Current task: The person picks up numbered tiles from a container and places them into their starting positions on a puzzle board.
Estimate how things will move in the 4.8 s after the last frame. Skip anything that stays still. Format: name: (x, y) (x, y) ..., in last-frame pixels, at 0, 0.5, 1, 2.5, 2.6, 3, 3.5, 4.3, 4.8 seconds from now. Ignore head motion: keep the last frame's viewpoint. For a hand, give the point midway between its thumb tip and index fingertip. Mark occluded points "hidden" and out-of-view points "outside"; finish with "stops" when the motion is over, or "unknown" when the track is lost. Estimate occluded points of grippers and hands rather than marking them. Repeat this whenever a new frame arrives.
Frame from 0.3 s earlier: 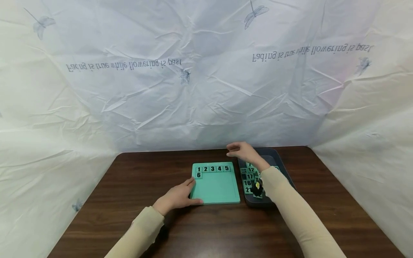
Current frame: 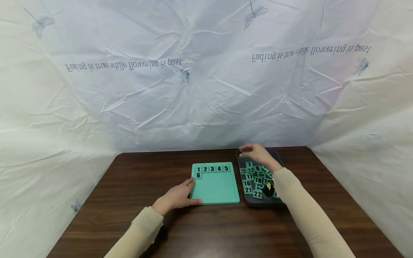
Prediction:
green number 7 tile: (249, 165) (249, 165) (249, 165) (248, 160) (248, 159) (247, 155) (234, 151) (212, 157) (207, 170)
right hand: (241, 153) (251, 161) (252, 165) (250, 161) (251, 159) (250, 155) (237, 151) (214, 158) (208, 172)

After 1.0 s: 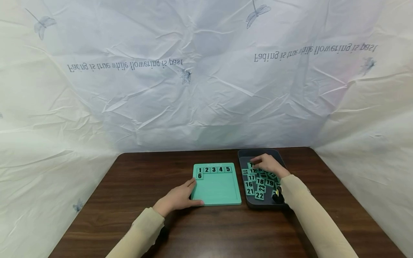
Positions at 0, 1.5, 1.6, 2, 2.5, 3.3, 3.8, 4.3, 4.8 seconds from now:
green number 7 tile: (251, 166) (250, 161) (250, 160) (249, 156) (236, 151) (213, 158) (209, 171) (209, 177) (208, 176)
right hand: (254, 165) (252, 162) (253, 160) (252, 156) (239, 152) (215, 159) (210, 172) (210, 179) (209, 178)

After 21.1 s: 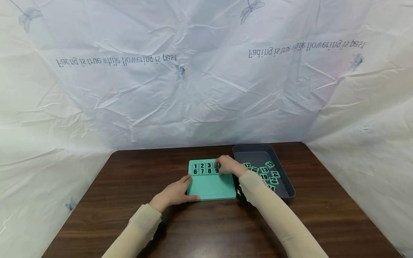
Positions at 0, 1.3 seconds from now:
right hand: (217, 172) (246, 156)

